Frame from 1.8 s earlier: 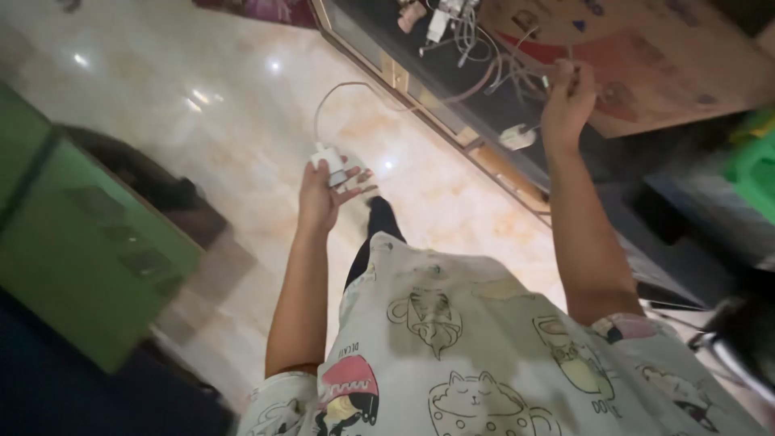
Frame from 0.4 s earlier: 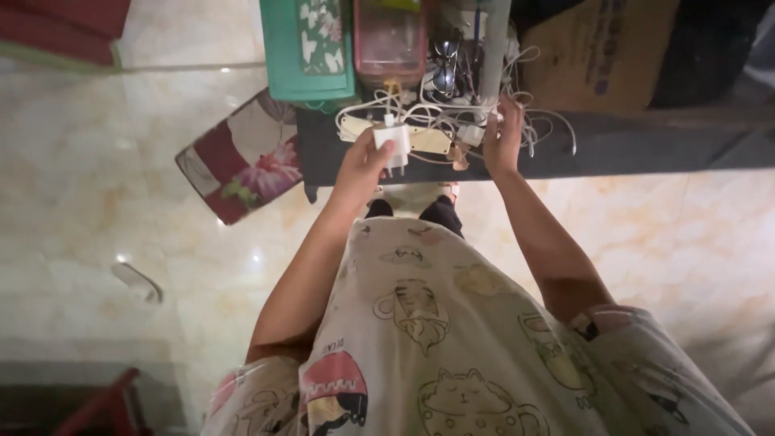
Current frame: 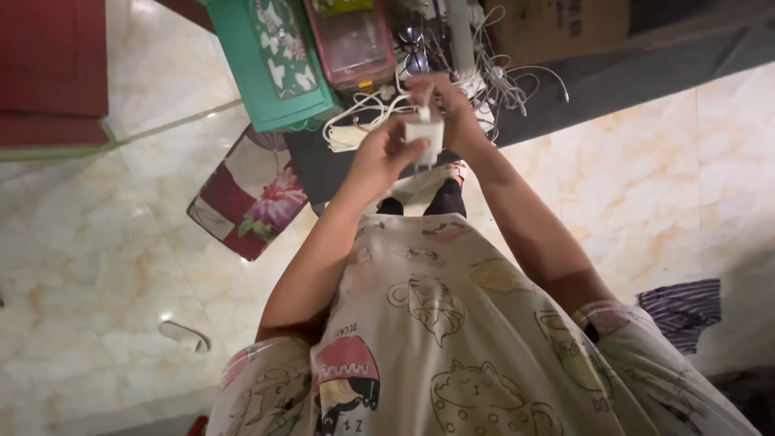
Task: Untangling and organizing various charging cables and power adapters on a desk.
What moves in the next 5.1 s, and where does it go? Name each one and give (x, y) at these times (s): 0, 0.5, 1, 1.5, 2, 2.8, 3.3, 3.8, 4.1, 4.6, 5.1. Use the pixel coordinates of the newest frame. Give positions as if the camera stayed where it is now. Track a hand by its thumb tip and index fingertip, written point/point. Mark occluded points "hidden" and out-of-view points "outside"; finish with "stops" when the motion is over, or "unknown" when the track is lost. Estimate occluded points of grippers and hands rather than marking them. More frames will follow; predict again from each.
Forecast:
white charger with pink cable: (424, 138) (394, 97) (436, 117) (420, 118) (386, 99) (399, 98) (419, 134) (393, 84) (403, 95) (362, 141) (428, 166)
left hand: (428, 147)/(427, 128) (391, 98)/(387, 91) (432, 128)/(426, 99) (423, 127)/(418, 108) (384, 100)/(366, 79) (401, 105)/(389, 81) (415, 149)/(416, 126) (394, 98)/(390, 80) (404, 104)/(393, 79) (353, 149)/(350, 125) (414, 170)/(432, 146)
right hand: (427, 98)/(420, 74) (414, 161)/(408, 158) (455, 127)/(461, 120) (427, 105)/(421, 107) (424, 138)/(422, 135) (416, 160)/(412, 158) (437, 123)/(440, 111) (411, 141)/(399, 140) (418, 134)/(411, 126) (458, 66)/(482, 61) (433, 67)/(430, 66)

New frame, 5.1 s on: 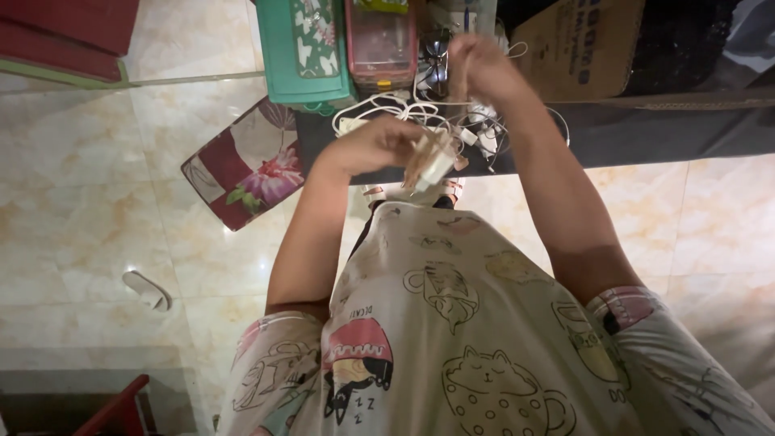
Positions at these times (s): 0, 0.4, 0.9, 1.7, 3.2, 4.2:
white charger with pink cable: (431, 160) (425, 101) (417, 71) (422, 94) (432, 103) hidden
left hand: (417, 160)/(439, 139) (414, 120)/(429, 92) (409, 77)/(413, 63) (418, 109)/(415, 81) (429, 124)/(426, 92) (467, 66)/(457, 77)
right hand: (454, 62)/(452, 60) (446, 105)/(453, 106) (442, 131)/(449, 128) (445, 111)/(442, 97) (433, 120)/(440, 118) (500, 140)/(505, 132)

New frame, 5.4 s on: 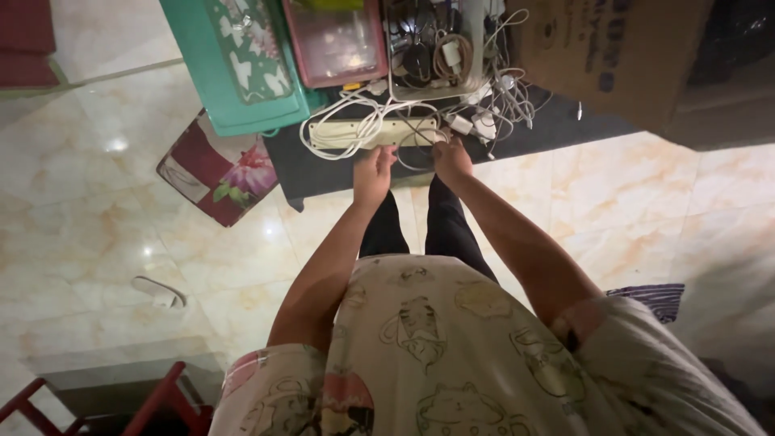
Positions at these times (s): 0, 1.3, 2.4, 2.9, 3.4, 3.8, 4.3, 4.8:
white charger with gray cable: (460, 124) (466, 133) (468, 188) (483, 177) (483, 199) (417, 141) (469, 220) (426, 167)
left hand: (388, 148)/(392, 146) (425, 196)/(409, 208) (489, 130)/(488, 143) (486, 200)/(473, 169) (479, 211)/(489, 185) (416, 151)/(404, 124) (467, 258)/(474, 229) (427, 173)/(414, 138)
right hand: (435, 149)/(434, 150) (475, 135)/(479, 136) (465, 198)/(470, 167) (518, 166)/(496, 152) (520, 131)/(513, 118) (453, 232)/(463, 225) (473, 166)/(472, 167) (462, 241)/(459, 218)

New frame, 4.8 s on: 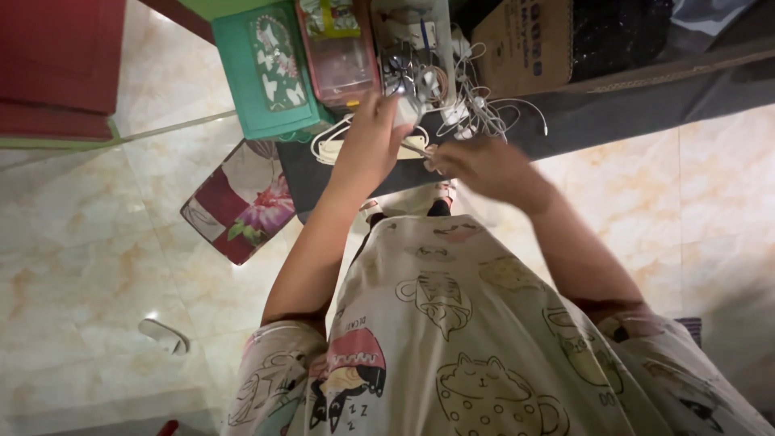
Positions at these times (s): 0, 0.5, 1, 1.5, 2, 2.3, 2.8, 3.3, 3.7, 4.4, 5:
white charger with gray cable: (406, 109) (421, 129) (372, 99) (421, 178) (413, 122) (363, 80) (426, 177) (410, 119) (406, 110) (432, 127) (437, 125)
left hand: (408, 121)/(396, 93) (419, 139)/(425, 125) (377, 109)/(360, 82) (417, 179)/(413, 173) (396, 124)/(415, 116) (341, 83)/(364, 81) (422, 171)/(429, 153) (401, 122)/(408, 113) (389, 112)/(405, 101) (411, 128)/(430, 115) (430, 140)/(436, 120)
right hand: (437, 168)/(435, 158) (428, 157)/(416, 155) (440, 193)/(435, 181) (463, 124)/(461, 119) (449, 159)/(427, 156) (424, 189)/(423, 190) (459, 120)/(463, 119) (425, 158)/(418, 154) (421, 179)/(421, 151) (455, 144)/(468, 137) (451, 149)/(451, 142)

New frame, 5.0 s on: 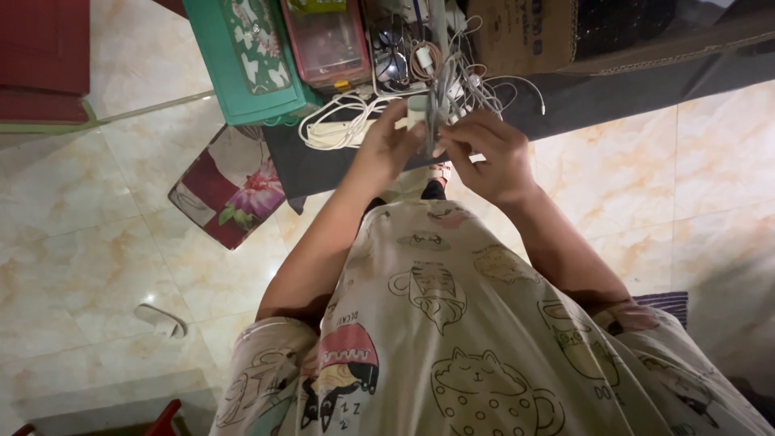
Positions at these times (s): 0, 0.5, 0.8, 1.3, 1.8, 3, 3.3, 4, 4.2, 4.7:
white charger with gray cable: (430, 111) (431, 107) (434, 101) (428, 101) (406, 55) (425, 6) stops
white charger with thin white cable: (461, 122) (461, 122) (461, 122) (461, 122) (461, 122) (447, 126) (452, 132) (414, 60) (342, 25) (313, 27)
left hand: (422, 126)/(428, 104) (425, 124)/(427, 100) (416, 118)/(429, 101) (404, 110)/(421, 109) (411, 54)/(406, 56) (449, 132)/(446, 137) (455, 121)/(445, 112) (406, 64)/(401, 34) (329, 37)/(314, 4) (307, 34)/(288, 7)
right hand: (445, 136)/(445, 129) (464, 128)/(457, 122) (433, 146)/(429, 123) (415, 155)/(414, 147) (439, 158)/(438, 125) (445, 138)/(454, 134) (473, 147)/(468, 129) (423, 123)/(423, 117) (434, 144)/(427, 139) (459, 176)/(457, 174)

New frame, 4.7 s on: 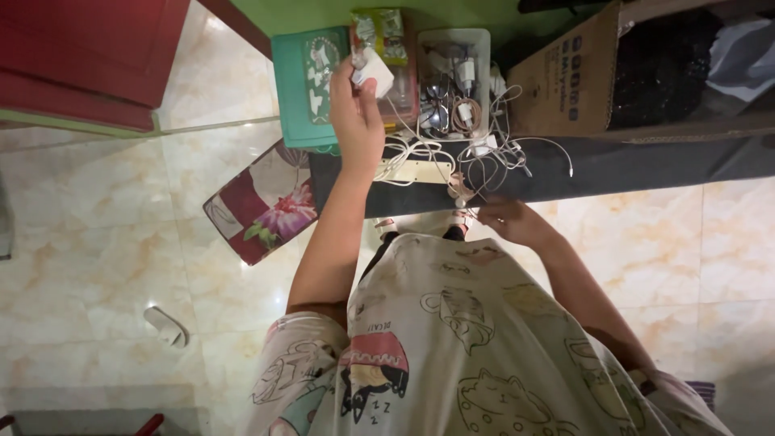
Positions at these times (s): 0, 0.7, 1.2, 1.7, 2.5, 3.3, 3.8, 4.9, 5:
white charger with thin white cable: (372, 74) (442, 192) (428, 135) (469, 190) (460, 170) (453, 133) (464, 139) (478, 141) (478, 141)
left hand: (368, 78)/(356, 56) (441, 188)/(458, 174) (425, 133)/(402, 112) (465, 193)/(450, 151) (461, 167)/(440, 129) (443, 133)/(404, 105) (447, 144)/(415, 114) (464, 164)/(454, 141) (465, 162)/(453, 137)
right hand: (481, 219)/(480, 218) (533, 98)/(527, 98) (435, 212)/(435, 208) (481, 163)/(479, 161) (493, 198)/(497, 194) (461, 208)/(464, 182) (487, 186)/(482, 168) (494, 161)/(496, 149) (493, 162)/(496, 151)

